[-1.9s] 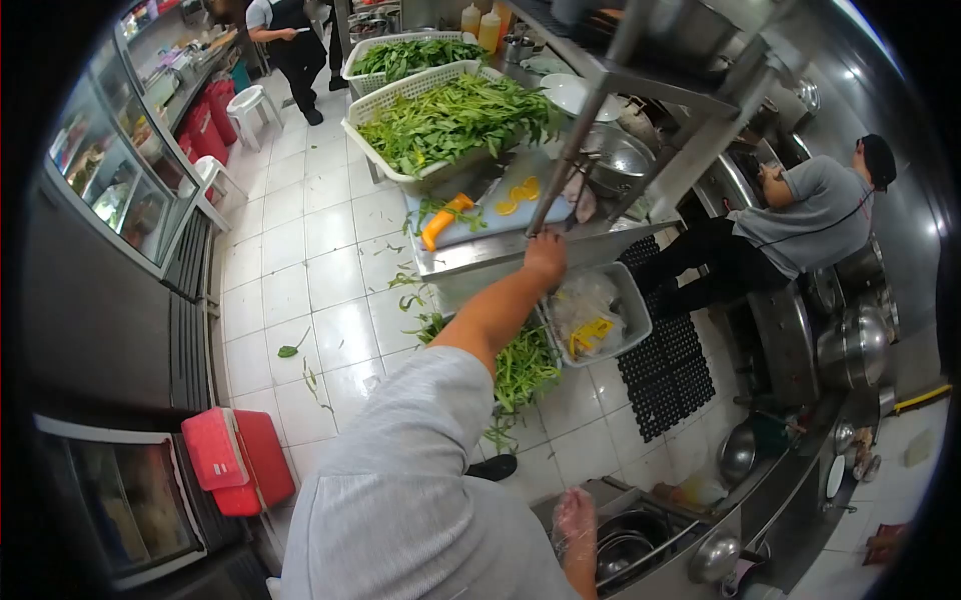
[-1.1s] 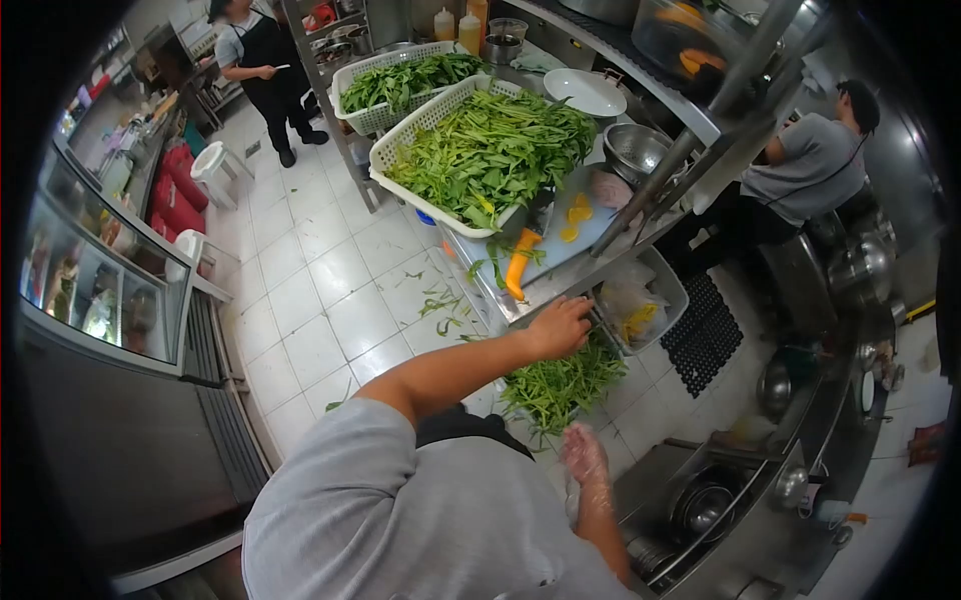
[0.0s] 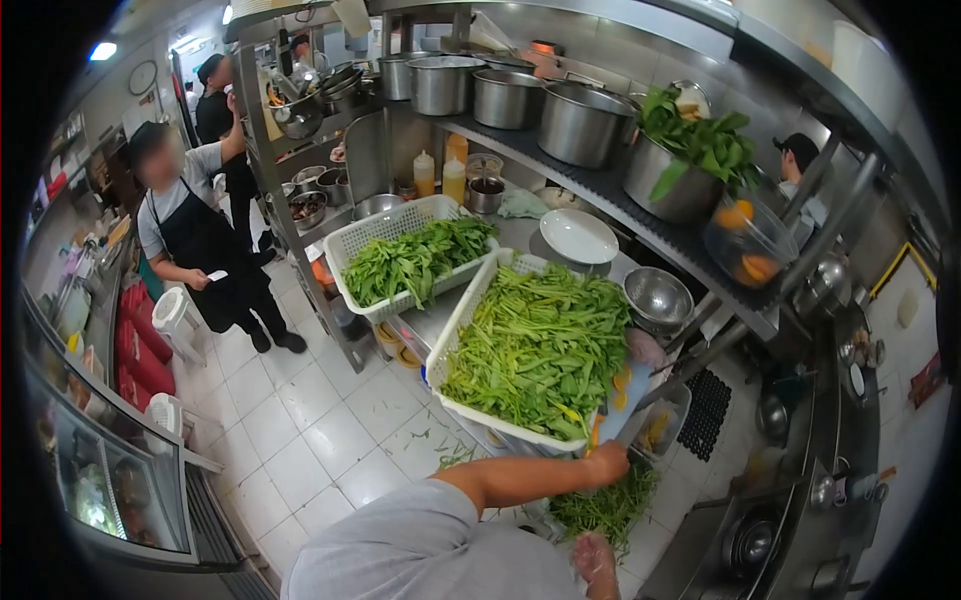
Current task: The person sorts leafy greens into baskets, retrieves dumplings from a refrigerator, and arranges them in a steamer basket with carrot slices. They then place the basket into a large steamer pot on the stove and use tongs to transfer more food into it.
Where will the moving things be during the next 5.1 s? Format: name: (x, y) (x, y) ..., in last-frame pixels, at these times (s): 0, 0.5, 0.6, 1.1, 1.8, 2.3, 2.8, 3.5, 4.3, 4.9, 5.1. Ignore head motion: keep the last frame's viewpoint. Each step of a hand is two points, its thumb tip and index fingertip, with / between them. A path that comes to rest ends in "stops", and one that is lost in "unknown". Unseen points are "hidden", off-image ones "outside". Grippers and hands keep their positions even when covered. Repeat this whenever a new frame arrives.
leafy green stalk: hidden hidden hidden hidden (522, 304) (518, 306) (512, 307) (514, 311) (548, 337) (567, 353) (609, 366)
left hand: (612, 466)/(609, 463) (601, 423)/(606, 416) (558, 365)/(564, 354) (521, 288)/(527, 273) (501, 325)/(497, 329) (489, 341)/(485, 337) (487, 321)/(494, 320) (488, 336)/(495, 321) (506, 348)/(512, 355) (529, 360)/(527, 368) (574, 371)/(584, 377)
right hand: (594, 527)/(590, 530) (608, 501)/(605, 503) (606, 504)/(602, 507) (603, 519)/(598, 519) (621, 487)/(616, 487) (616, 465)/(612, 465) (621, 472)/(615, 472) (656, 433)/(650, 430) (644, 297)/(639, 288) (659, 331)/(657, 322) (681, 355)/(676, 345)

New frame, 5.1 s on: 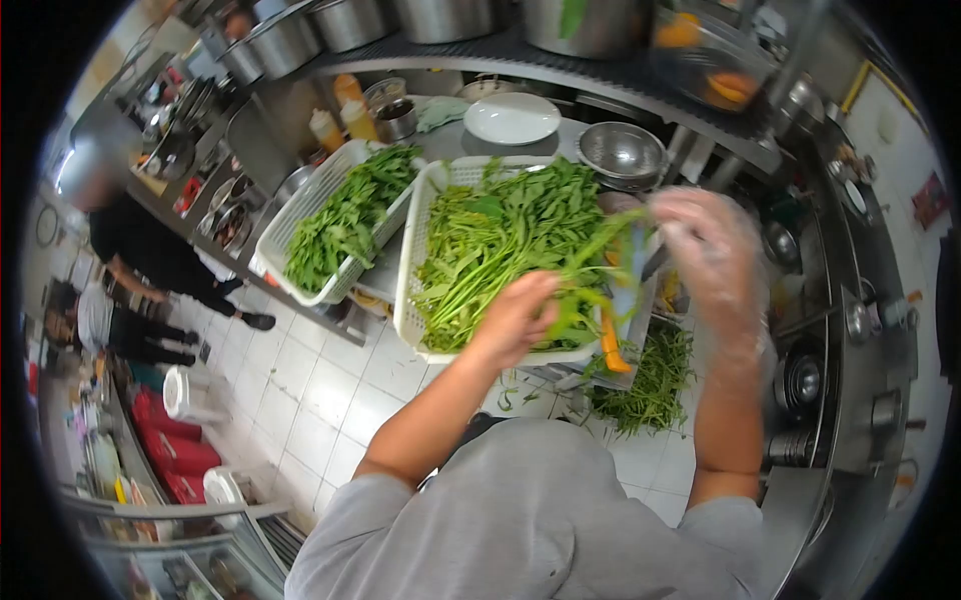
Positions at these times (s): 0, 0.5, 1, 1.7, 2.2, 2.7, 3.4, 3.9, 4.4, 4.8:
white plastic basket of leafy greens: (505, 258) (505, 258) (507, 260) (471, 239) (309, 182) (316, 199) stops
green leaf scraps: hidden hidden hidden hidden hidden (616, 342) (620, 364) (705, 347) hidden hidden
left hand: (551, 274)/(567, 275) (498, 268)/(489, 242) (452, 310)/(442, 283) (345, 328)/(339, 283) (217, 220)/(236, 216) (227, 286)/(225, 274) (590, 366)/(595, 342) (691, 365)/(693, 335) (418, 316)/(421, 295) (461, 373)/(462, 371)
right hand: (677, 221)/(666, 209) (751, 343)/(744, 333) (611, 326)/(604, 316) (562, 331)/(582, 286) (304, 222)/(320, 214) (516, 304)/(524, 281) (654, 355)/(650, 345) (721, 330)/(719, 320) (744, 331)/(751, 326) (566, 316)/(568, 294)

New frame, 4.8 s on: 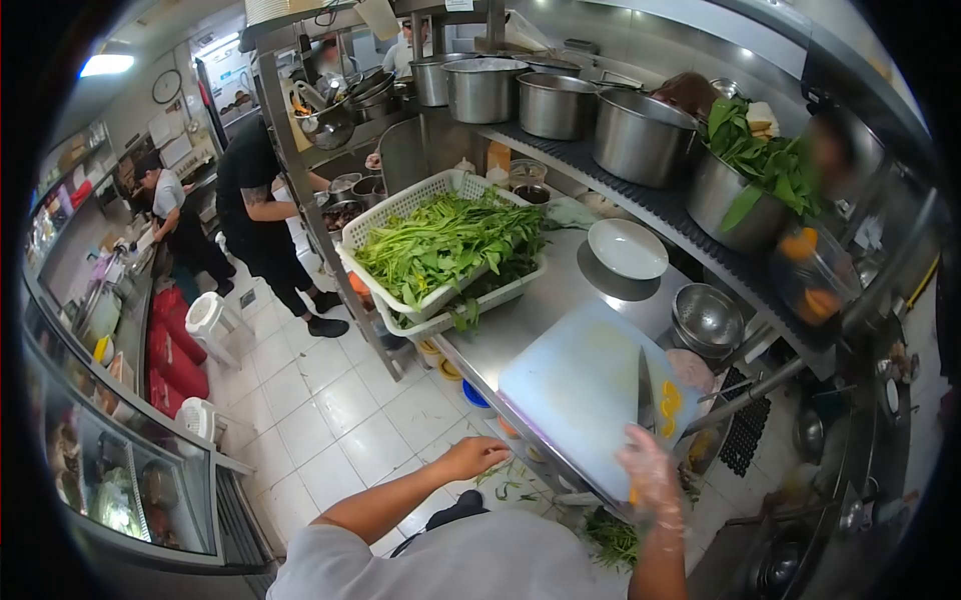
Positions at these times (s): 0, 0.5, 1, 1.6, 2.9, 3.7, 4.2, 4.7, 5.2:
clear plastic glove: hidden (557, 466) (541, 452) (402, 232) (402, 258) stops
small bamboo steamer basket: hidden hidden hidden hidden outside outside hidden (619, 297) (568, 365)
left hand: (505, 456)/(504, 454) (519, 404)/(535, 417) (509, 387)/(524, 401) (370, 226)/(374, 208) (346, 382)/(348, 384) (401, 366)/(402, 367) (387, 343)/(389, 344) (434, 381)/(438, 381) (490, 399)/(492, 396)
right hand: (624, 447)/(629, 430) (525, 449)/(525, 417) (554, 481)/(563, 450) (675, 431)/(667, 406) unknown

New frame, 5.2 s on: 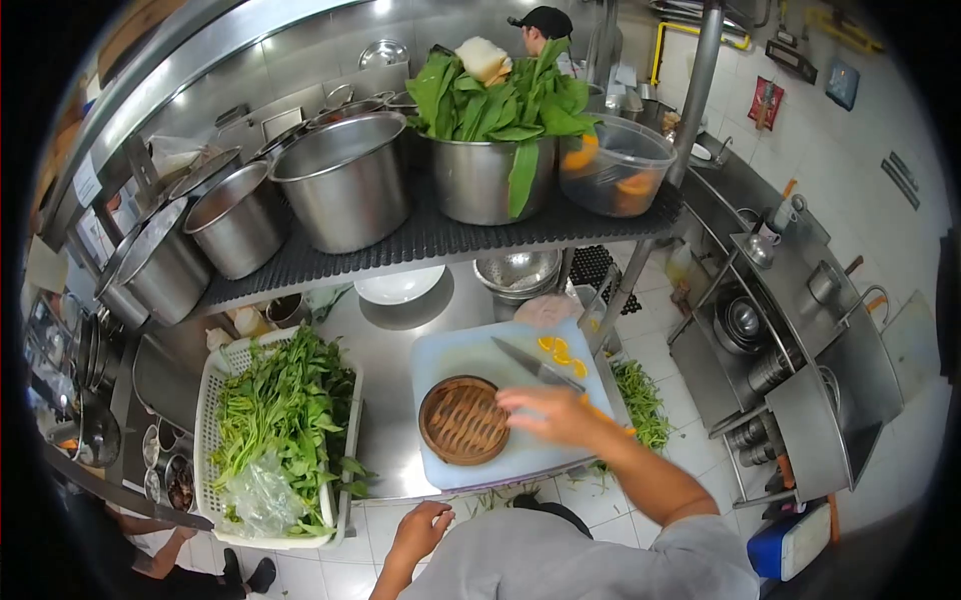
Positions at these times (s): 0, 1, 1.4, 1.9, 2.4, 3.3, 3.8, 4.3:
perforated metal steamer liner: hidden (616, 168) (655, 81) (467, 422) stops
left hand: (452, 511)/(448, 505) (468, 514)/(464, 507) (456, 512)/(453, 506) (496, 456)/(478, 431) (490, 459)/(478, 438) (387, 560)/(384, 553) (395, 550)/(391, 542) (422, 535)/(418, 526)
right hand: (517, 417)/(512, 396) (632, 154)/(622, 148) (704, 83)/(693, 68) (501, 373)/(503, 360) (273, 179)/(274, 159) (226, 223)/(232, 220) (207, 174)/(208, 169) (210, 164)/(214, 156)

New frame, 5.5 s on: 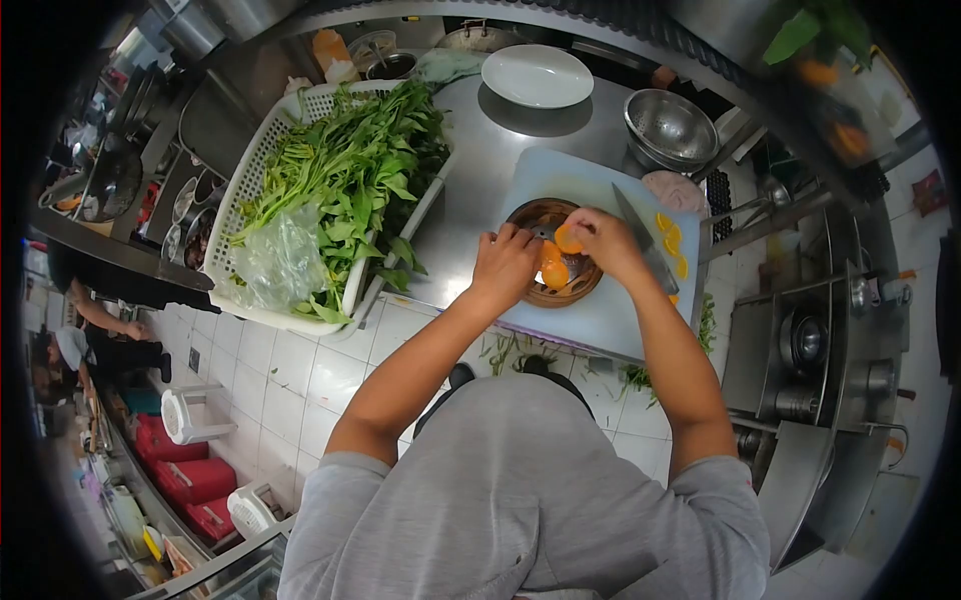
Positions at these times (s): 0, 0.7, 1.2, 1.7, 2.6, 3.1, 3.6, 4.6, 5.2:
left hand: (535, 258)/(537, 241) (537, 251)/(538, 240) (519, 233)/(519, 228) (535, 253)/(541, 249) (536, 257)/(538, 245) (535, 243)/(538, 234) (530, 246)/(537, 237) (529, 245)/(533, 238) (524, 253)/(530, 246)
right hand: (574, 225)/(570, 221) (567, 272)/(574, 260) (564, 227)/(565, 222) (580, 254)/(575, 248) (574, 239)/(570, 229) (570, 249)/(574, 239) (575, 257)/(576, 248) (575, 261)/(572, 250) (572, 246)/(571, 231)

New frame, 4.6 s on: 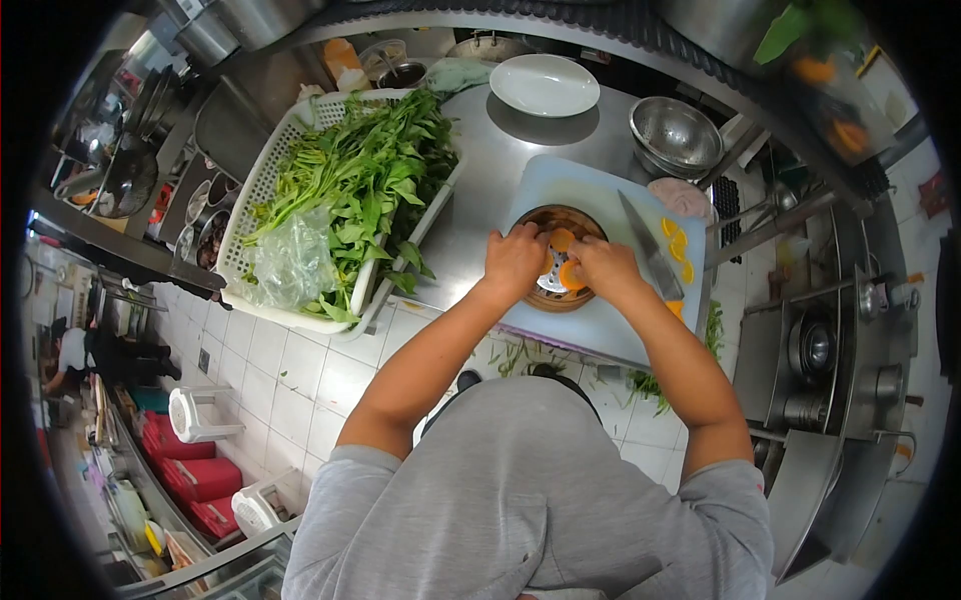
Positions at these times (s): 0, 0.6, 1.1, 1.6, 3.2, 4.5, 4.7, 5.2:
left hand: (534, 250)/(539, 243) (529, 258)/(536, 251) (530, 259)/(535, 250) (549, 297)/(549, 278) outside unknown

